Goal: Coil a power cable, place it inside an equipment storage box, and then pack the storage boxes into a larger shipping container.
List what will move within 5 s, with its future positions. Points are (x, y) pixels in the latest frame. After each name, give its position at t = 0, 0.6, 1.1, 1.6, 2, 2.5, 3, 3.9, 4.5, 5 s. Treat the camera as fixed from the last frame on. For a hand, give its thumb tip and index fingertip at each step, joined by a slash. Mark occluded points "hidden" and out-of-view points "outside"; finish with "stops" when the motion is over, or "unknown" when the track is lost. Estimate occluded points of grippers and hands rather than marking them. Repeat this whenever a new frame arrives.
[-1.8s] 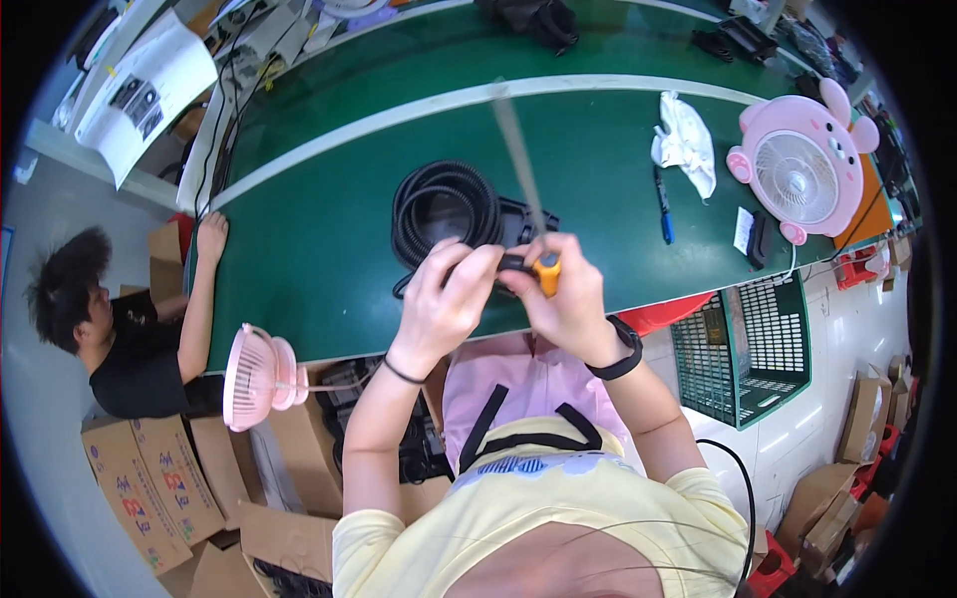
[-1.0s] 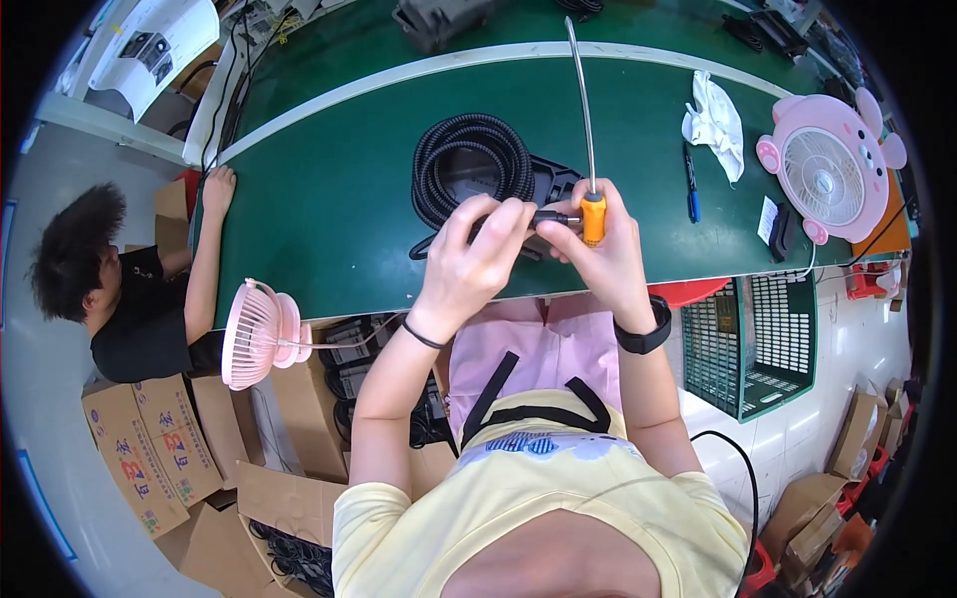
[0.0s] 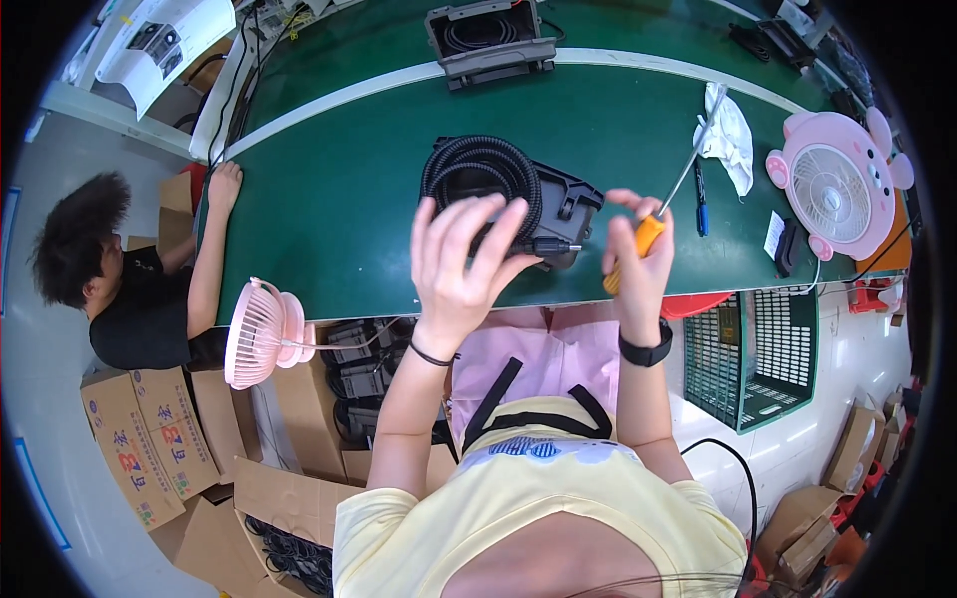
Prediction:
orange-handled screwdriver: (653, 224) (599, 203) (507, 218) (518, 224) (532, 248) (505, 324) (495, 286) (531, 225) stops
gray plastic storage case: (546, 209) (492, 192) (409, 211) (427, 261) (436, 299) (423, 393) (378, 436) (385, 430) (400, 410) (373, 433)
coiled black power cable: (481, 191) (407, 290) (405, 306) (352, 297) (352, 315) (395, 407) (393, 464) hidden hidden hidden
left hand: (536, 258)/(517, 205) (394, 285)/(368, 262) (379, 283)/(359, 258) (342, 295)/(330, 262) (397, 354)/(344, 307) (444, 411)/(407, 411) (382, 452)/(377, 461) (404, 450)/(403, 434) (397, 439)/(401, 426) (387, 451)/(387, 437)
right hand: (603, 222)/(633, 213) (563, 213)/(581, 196) (493, 180)/(489, 186) (470, 279)/(500, 223) (485, 308)/(518, 244) (480, 388)/(493, 319) (469, 302)/(476, 284) (506, 226)/(514, 219) stops

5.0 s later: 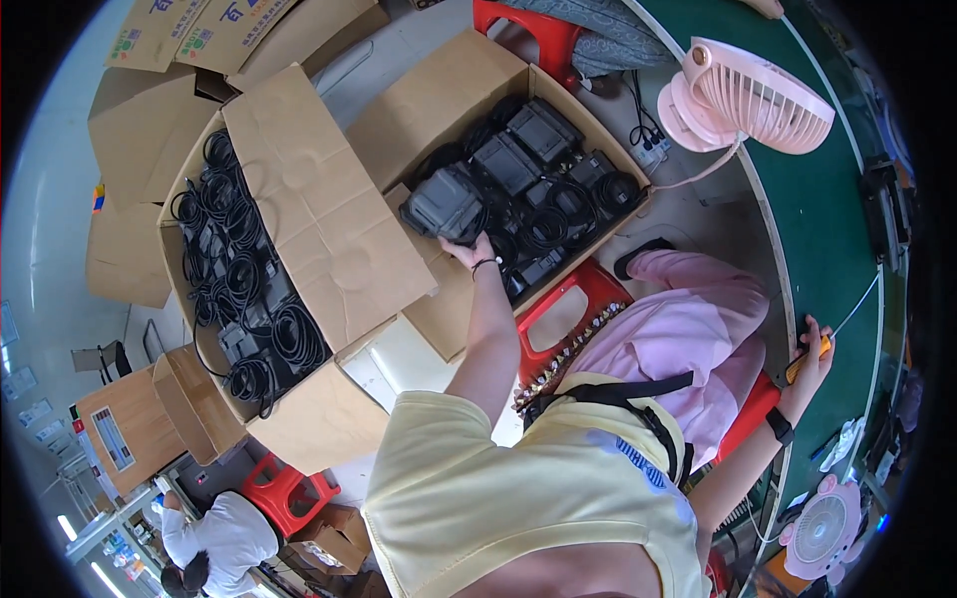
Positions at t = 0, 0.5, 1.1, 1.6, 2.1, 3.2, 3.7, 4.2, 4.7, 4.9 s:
orange-handled screwdriver: (821, 347) (817, 344) (817, 346) (818, 353) (816, 353) (815, 356) (849, 352) (854, 291) (831, 317) (832, 318)
gray plastic storage case: (446, 205) (437, 297) (448, 294) (455, 292) (465, 284) (463, 286) (458, 297) stops
left hand: (435, 234)/(445, 222) (413, 278)/(378, 286) (424, 249)/(407, 229) (461, 303)/(434, 279) (458, 300)/(445, 275) (461, 278)/(443, 255) (463, 301)/(447, 299) (465, 306)/(455, 307) (402, 334)/(395, 329) (405, 316)/(406, 318)
right hand: (817, 325)/(820, 329) (811, 322)/(815, 326) (810, 325)/(814, 328) (813, 330)/(818, 335) (810, 330)/(815, 335) (812, 335)/(814, 337) (850, 329)/(850, 332) (851, 269)/(851, 272) (829, 296)/(831, 297) (831, 298)/(833, 297)

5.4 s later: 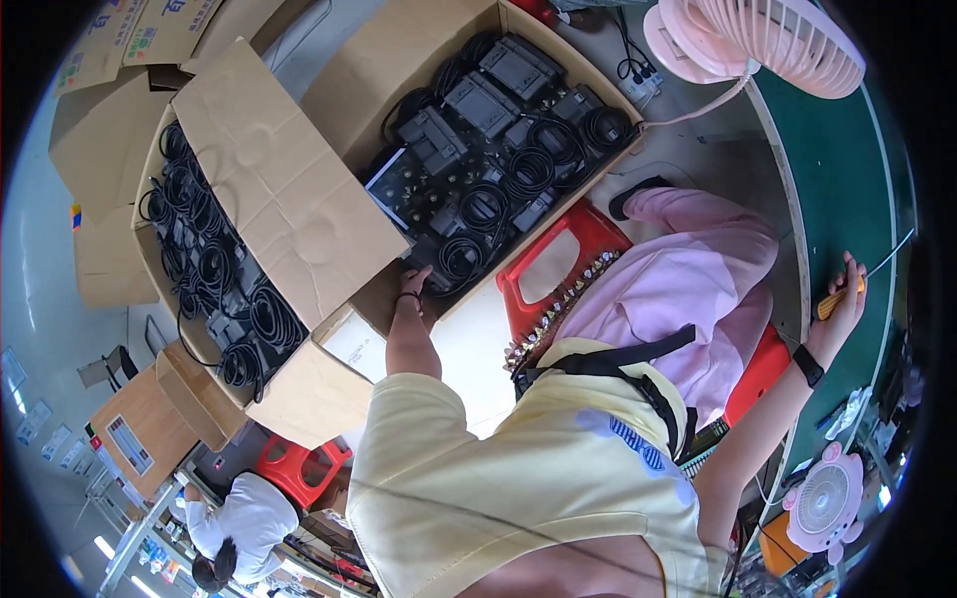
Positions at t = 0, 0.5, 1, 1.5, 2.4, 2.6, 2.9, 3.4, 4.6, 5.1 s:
orange-handled screwdriver: (849, 290) (851, 289) (849, 292) (849, 295) (849, 297) (849, 298) (847, 299) (848, 296) (834, 290) (829, 363)
left hand: (432, 266)/(416, 271) (431, 256)/(407, 262) (435, 253)/(395, 252) (446, 247)/(395, 229) (446, 251)/(398, 249) (442, 256)/(396, 262) (444, 276)/(401, 261) (449, 231)/(413, 225) (489, 263)/(495, 250) (799, 251)/(812, 270)
right hand: (852, 265)/(852, 263) (856, 266)/(856, 262) (855, 267)/(854, 260) (853, 268)/(853, 265) (853, 272)/(853, 268) (853, 272)/(853, 266) (853, 274)/(853, 268) (851, 271)/(852, 268) (834, 265)/(837, 269) (833, 345)/(834, 347)

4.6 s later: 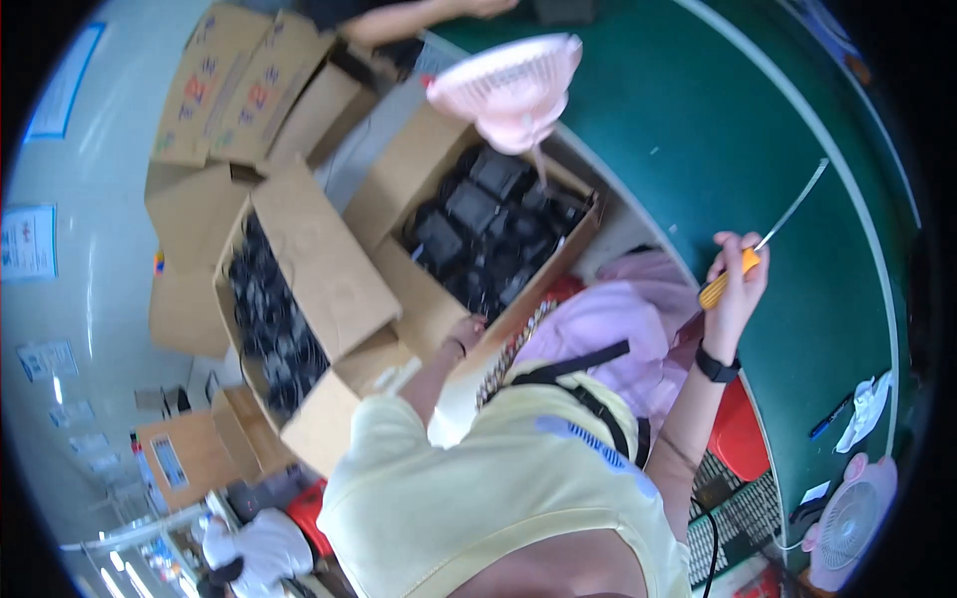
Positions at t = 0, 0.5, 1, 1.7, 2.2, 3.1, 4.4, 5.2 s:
orange-handled screwdriver: (746, 263) (786, 349) (833, 345) (829, 309) (834, 303) (853, 321) (803, 492) (841, 453)
white paper slip: hidden (816, 493) (816, 493) (816, 493) (816, 493) (816, 493) (813, 489) (854, 398)
left hand: (479, 331)/(486, 322) (675, 240)/(695, 251) (794, 282)/(803, 288) (783, 301)/(791, 304) (783, 297)/(791, 304) (789, 285)/(794, 293) (787, 293)/(791, 300) (796, 293)/(802, 293)
right hand: (733, 238)/(740, 240) (782, 327)/(786, 329) (833, 325)/(834, 329) (826, 289)/(828, 292) (833, 287)/(838, 288) (856, 307)/(859, 309) (806, 483)/(804, 496) (851, 423)/(845, 440)

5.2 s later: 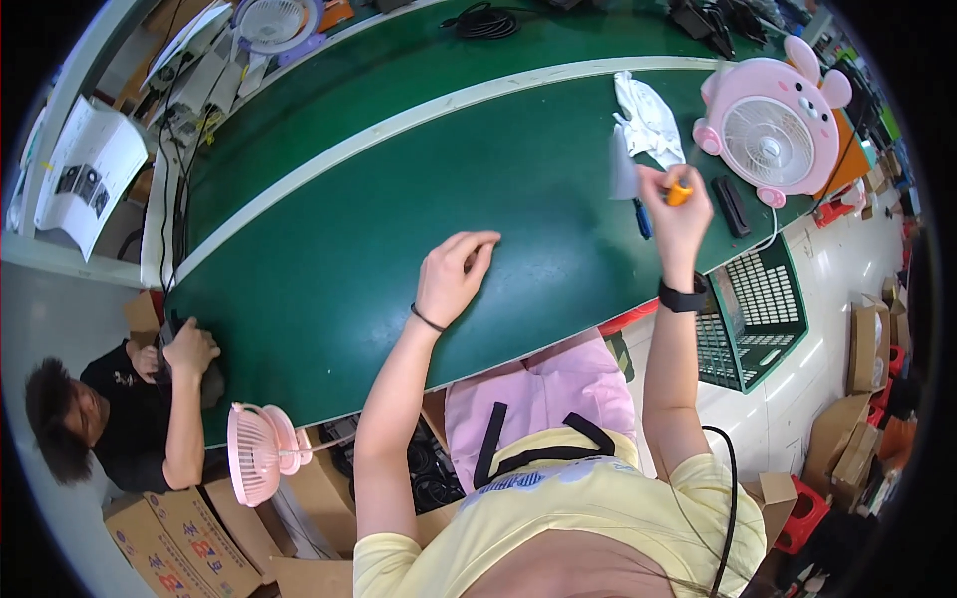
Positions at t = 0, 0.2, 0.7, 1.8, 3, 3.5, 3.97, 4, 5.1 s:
orange-handled screwdriver: (677, 191) (548, 205) (544, 183) (552, 144) (562, 148) (564, 143) (588, 196) (588, 205) (619, 276)
white paper slip: (622, 164) (480, 223) (434, 213) (258, 292) stops
gray plastic storage case with red wire: hidden (353, 56) (353, 56) (353, 56) (340, 55) (369, 74) (471, 206) (474, 213) (512, 279)
left hand: (489, 246)/(493, 234) (469, 226)/(474, 205) (421, 217)/(433, 197) (336, 197)/(314, 178) (322, 58)/(289, 76) (341, 89)/(317, 88) (408, 245)/(381, 210) (412, 256)/(382, 219) (503, 351)/(471, 298)
right hand: (647, 174)/(664, 184) (515, 208)/(538, 208) (508, 184)/(532, 191) (524, 143)/(537, 148) (535, 152)/(546, 151) (538, 139)/(550, 142) (584, 160)/(578, 179) (584, 167)/(580, 186) (615, 256)/(605, 257)

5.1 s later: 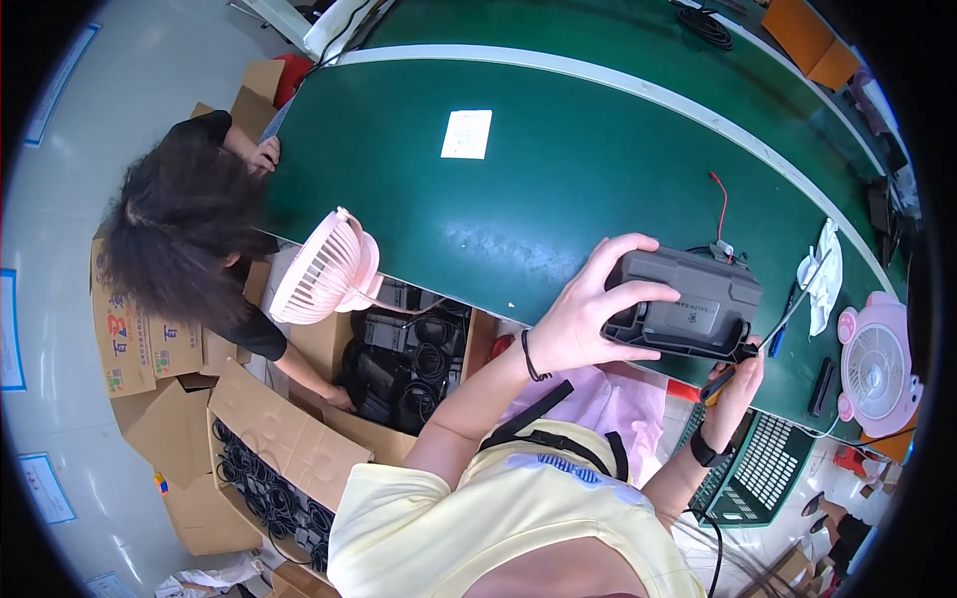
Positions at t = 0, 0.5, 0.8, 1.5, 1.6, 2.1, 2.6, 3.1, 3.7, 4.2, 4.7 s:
orange-handled screwdriver: (740, 366) (737, 365) (776, 348) (733, 348) (743, 339) (712, 331) (746, 328) (750, 282) (731, 350) stops
gray plastic storage case with red wire: (683, 302) (684, 301) (660, 304) (613, 228) (607, 226) (613, 224) (667, 227) (661, 230) (679, 256) stops
coiled black power cable: hidden hidden (672, 283) (656, 226) (656, 225) (647, 234) (677, 259) (669, 250) (546, 238) stops
left hand: (649, 355)/(672, 298) (633, 347)/(665, 318) (611, 363)/(636, 359) (507, 248)/(510, 209) (507, 255)/(492, 202) (519, 241)/(536, 198) (664, 269)/(662, 217) (664, 296)/(662, 230) (563, 316)/(592, 307) (564, 296)/(567, 264) (648, 256)/(665, 217)
right hand: (752, 351)/(739, 343) (757, 369)/(733, 337) (768, 326)/(768, 331) (708, 335)/(723, 345) (718, 322)/(730, 334) (689, 316)/(693, 326) (726, 300)/(737, 316) (731, 260)/(740, 274) (708, 325)/(717, 339) stops

